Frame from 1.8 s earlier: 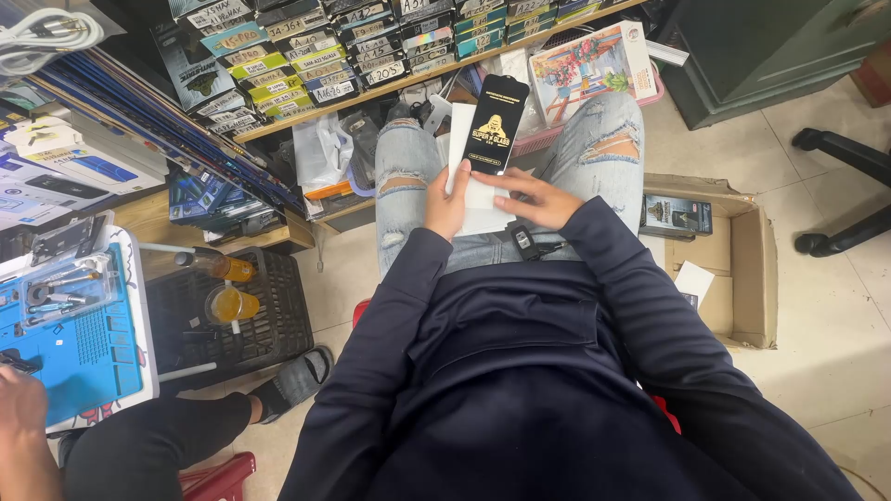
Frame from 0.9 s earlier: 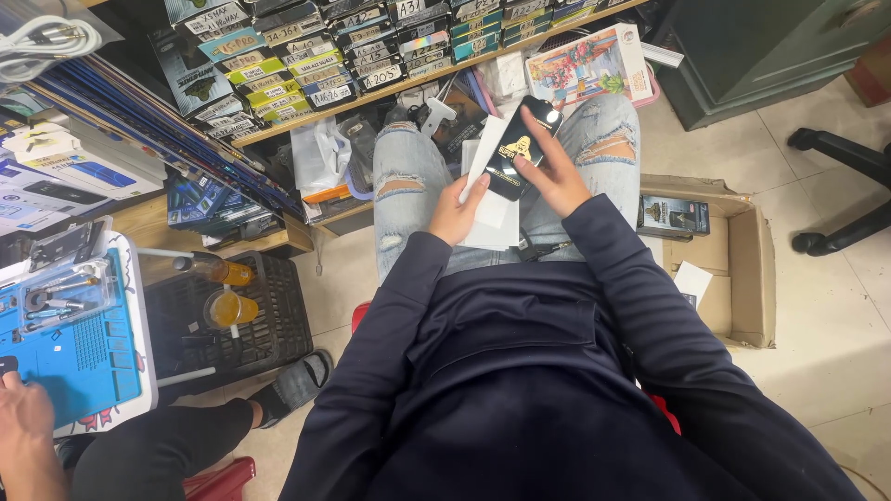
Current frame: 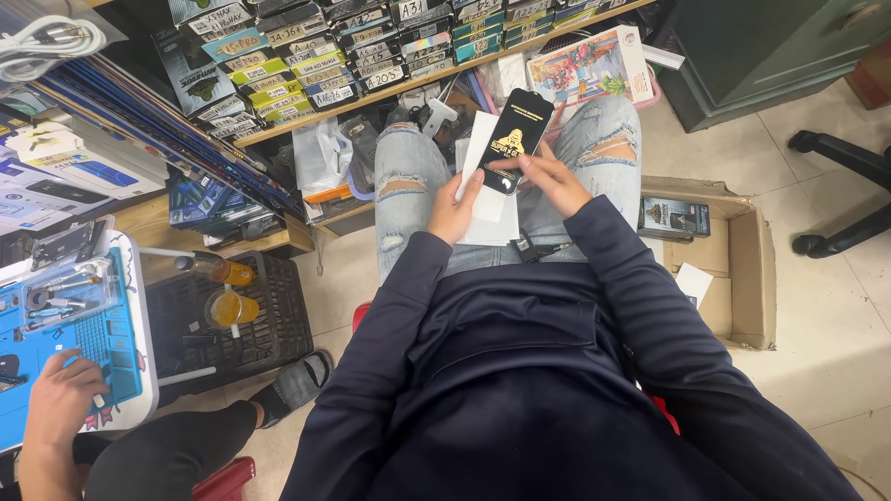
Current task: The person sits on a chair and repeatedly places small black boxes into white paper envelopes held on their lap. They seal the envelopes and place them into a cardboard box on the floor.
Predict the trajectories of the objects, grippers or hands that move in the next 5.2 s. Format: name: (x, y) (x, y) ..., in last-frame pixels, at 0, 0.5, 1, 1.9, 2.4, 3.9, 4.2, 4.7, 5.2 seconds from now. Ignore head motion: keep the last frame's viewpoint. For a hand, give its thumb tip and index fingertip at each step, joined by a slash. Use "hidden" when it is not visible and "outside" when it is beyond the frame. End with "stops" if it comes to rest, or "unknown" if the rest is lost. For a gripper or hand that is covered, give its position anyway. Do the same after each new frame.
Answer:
black screen protector with gold logo: (515, 141) (522, 150) (501, 133) (527, 154) (519, 146) (505, 132) (512, 137) (529, 153) (525, 164)
white paper sleeve: (476, 153) (483, 157) (464, 150) (490, 159) (481, 157) (466, 150) (472, 151) (489, 160) (490, 204)
left hand: (485, 169)/(489, 182) (491, 178)/(493, 196) (471, 167)/(478, 177) (495, 181)/(496, 197) (488, 172)/(490, 192) (475, 166)/(480, 179) (481, 167)/(485, 181) (497, 179)/(498, 198) (489, 174)/(490, 171)
right hand: (521, 158)/(495, 162) (560, 126)/(556, 92) (507, 177)/(487, 158) (540, 137)/(540, 103) (509, 174)/(493, 159) (505, 186)/(488, 178) (523, 158)/(505, 152) (527, 149)/(531, 131) (519, 158)/(521, 145)

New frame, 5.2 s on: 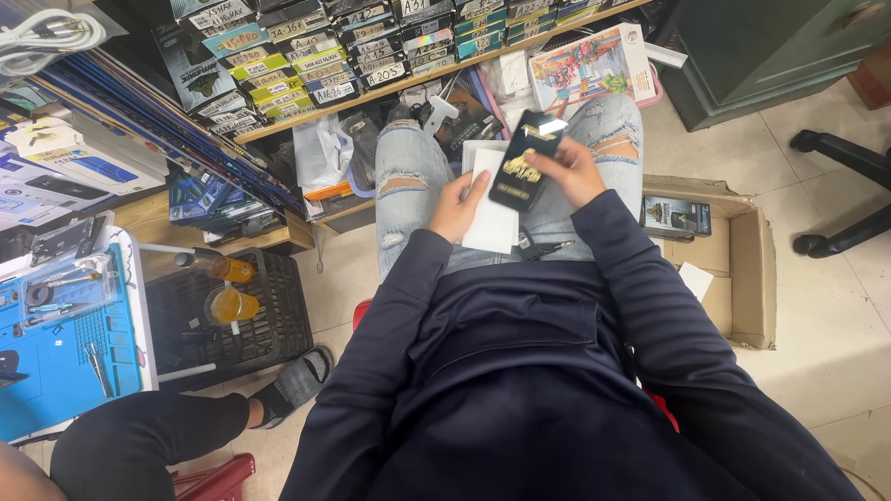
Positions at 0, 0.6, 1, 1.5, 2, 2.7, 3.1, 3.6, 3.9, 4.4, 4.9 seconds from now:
black screen protector with gold logo: (528, 161) (553, 128) (555, 132) (532, 148) (515, 151) (528, 131) hidden hidden hidden hidden hidden
white paper sleeve: (491, 202) (500, 209) (501, 210) (503, 210) (498, 208) (508, 183) (504, 185) (506, 181) (602, 113) (699, 246) (667, 302)
stack of white paper sleeves: (476, 150) (476, 150) (476, 150) (476, 150) (476, 150) (476, 150) (476, 150) (476, 150) (506, 193) (508, 193) (513, 194)
left hand: (491, 171)/(492, 169) (502, 180)/(504, 181) (505, 181)/(508, 182) (504, 181)/(501, 181) (502, 178)/(506, 179) (504, 181)/(504, 178) (502, 181)/(503, 179) (488, 171)/(492, 173) (488, 179)/(499, 190) stops
right hand: (522, 156)/(524, 143) (559, 122)/(565, 115) (559, 123)/(563, 116) (539, 141)/(556, 102) (518, 170)/(519, 134) (530, 157)/(536, 119) (521, 163)/(522, 140) (524, 160)/(527, 149) (622, 112)/(626, 110) (713, 249)/(719, 253) (679, 310)/(683, 312)

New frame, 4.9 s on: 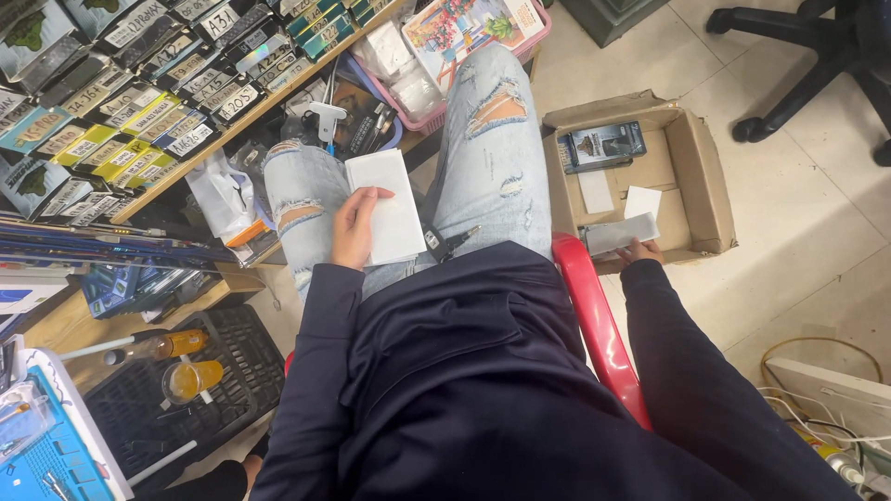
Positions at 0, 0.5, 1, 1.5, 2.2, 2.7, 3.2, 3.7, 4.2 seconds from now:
white paper sleeve: (621, 234) (604, 242) hidden hidden hidden hidden hidden hidden hidden
black screen protector with gold logo: hidden hidden hidden hidden hidden hidden (420, 114) (448, 85) (410, 150)
white paper sleeve: hidden hidden hidden (389, 198) (398, 195) (396, 187) (392, 188) (395, 182) (372, 166)
stack of white paper sleeves: (386, 207) (376, 212) (348, 217) (310, 217) (321, 198) (360, 275) (363, 275) stops
left hand: (373, 188)/(392, 195) (364, 196)/(383, 188) (360, 193)/(370, 177) (362, 191)/(353, 170) (398, 210)/(383, 188) (390, 204)/(391, 193) (385, 202)/(389, 208) (382, 197)/(383, 192) (378, 198)/(390, 193)
right hand: (634, 239)/(639, 238) (620, 206)/(623, 206) (440, 92)/(435, 85) (400, 150)/(398, 132) (411, 137)/(408, 144) (412, 125)/(413, 130) (421, 94)/(427, 91) (475, 66)/(474, 67) (423, 120)/(421, 124)

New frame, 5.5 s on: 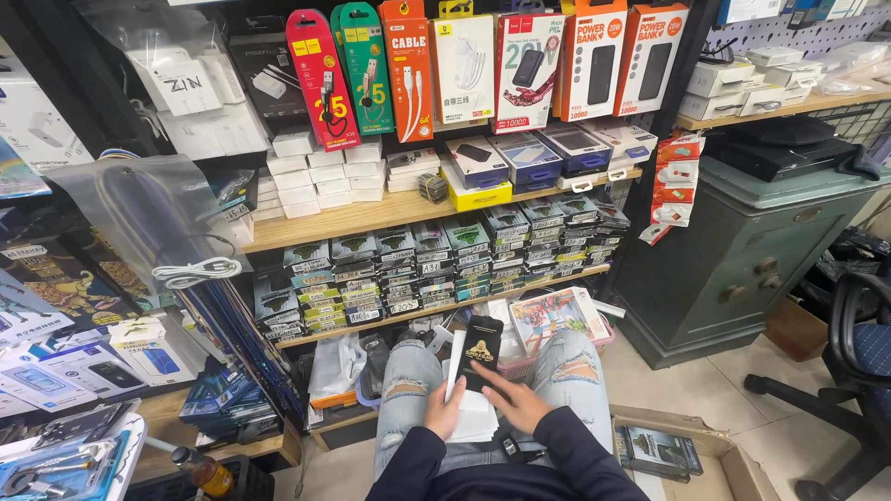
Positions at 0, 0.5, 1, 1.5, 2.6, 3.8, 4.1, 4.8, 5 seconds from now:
black screen protector with gold logo: (480, 351) (479, 350) (507, 373) (490, 359) (503, 372) (502, 371) (496, 365) (495, 366) (501, 371)
white paper sleeve: (454, 365) (454, 366) (477, 377) (462, 371) (475, 378) (474, 375) (466, 372) (467, 373) (472, 377)
left hand: (462, 378)/(469, 383) (463, 379)/(468, 379) (483, 395)/(489, 400) (471, 387)/(476, 392) (480, 395)/(483, 405) (480, 395)/(485, 396) (474, 391)/(480, 394) (476, 393)/(478, 399) (479, 397)/(484, 401)
right hand: (486, 390)/(474, 362) (491, 380)/(473, 376) (533, 347)/(530, 327) (485, 391)/(471, 370) (506, 365)/(499, 340) (518, 355)/(515, 330) (504, 369)/(497, 341) (509, 364)/(497, 344) (520, 354)/(517, 330)

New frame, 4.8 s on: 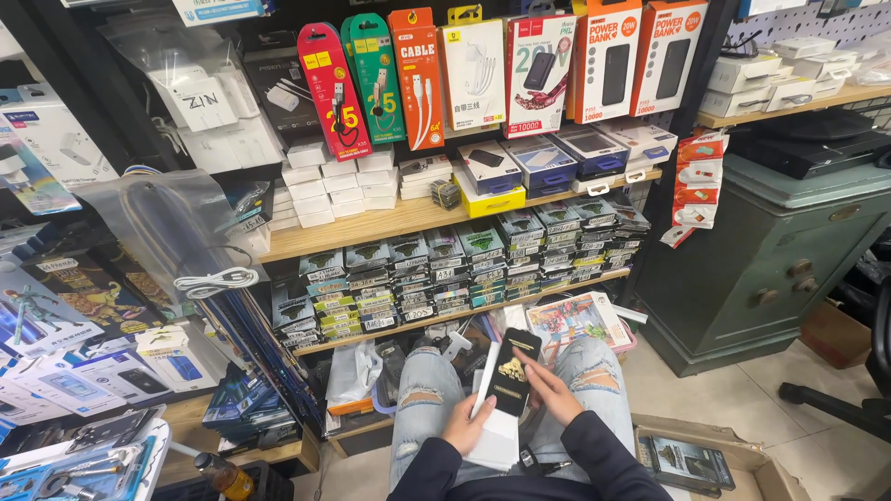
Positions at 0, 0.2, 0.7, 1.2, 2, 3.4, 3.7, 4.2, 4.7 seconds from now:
black screen protector with gold logo: (512, 372) (519, 377) (496, 360) (512, 371) (518, 373) (543, 347) (529, 359) stops
white paper sleeve: (484, 379) (490, 382) (470, 374) (484, 379) (493, 406) (508, 413) stops
left hand: (493, 399)/(496, 405) (497, 403)/(502, 407) (480, 390)/(485, 391) (492, 399)/(496, 400) (490, 385)/(486, 392) (501, 398)/(499, 398) stops
right hand: (527, 370)/(514, 350) (538, 360)/(534, 336) (507, 398)/(490, 376) (529, 368)/(542, 334) (523, 366)/(527, 378) (549, 355)/(551, 344) (530, 366)/(532, 349) (529, 377)/(545, 335) (523, 386)/(547, 335)

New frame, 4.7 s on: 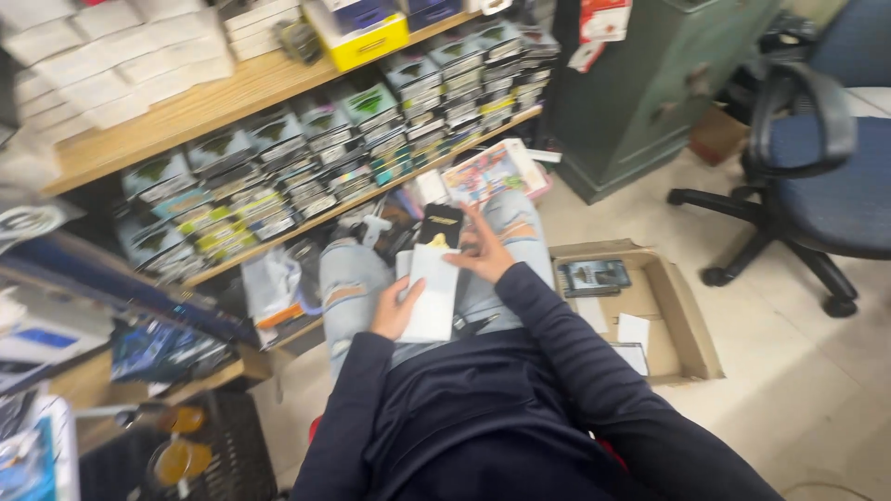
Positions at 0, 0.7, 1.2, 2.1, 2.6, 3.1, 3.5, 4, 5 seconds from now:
white paper sleeve: (430, 292) (434, 292) (439, 280) (600, 227) (619, 355) (613, 366) (605, 365) (642, 356) (642, 356)
stack of white paper sleeves: (404, 264) (404, 264) (404, 264) (421, 295) (420, 296) (419, 297) (416, 301) (423, 295) (435, 296)
left hand: (430, 280)/(421, 279) (430, 280)/(428, 277) (431, 283)/(429, 279) (420, 277)/(432, 279) (418, 277)/(431, 280) (418, 279)/(431, 281) (416, 286)/(427, 283) (424, 287)/(428, 272) (439, 283)/(425, 255)
right hand: (442, 261)/(458, 202) (444, 257)/(444, 226) (448, 246)/(447, 232) (598, 228)/(612, 221) (619, 357)/(632, 354) (607, 372)/(621, 373) (606, 351)/(633, 365) (517, 206)/(509, 198) (443, 260)/(439, 243)

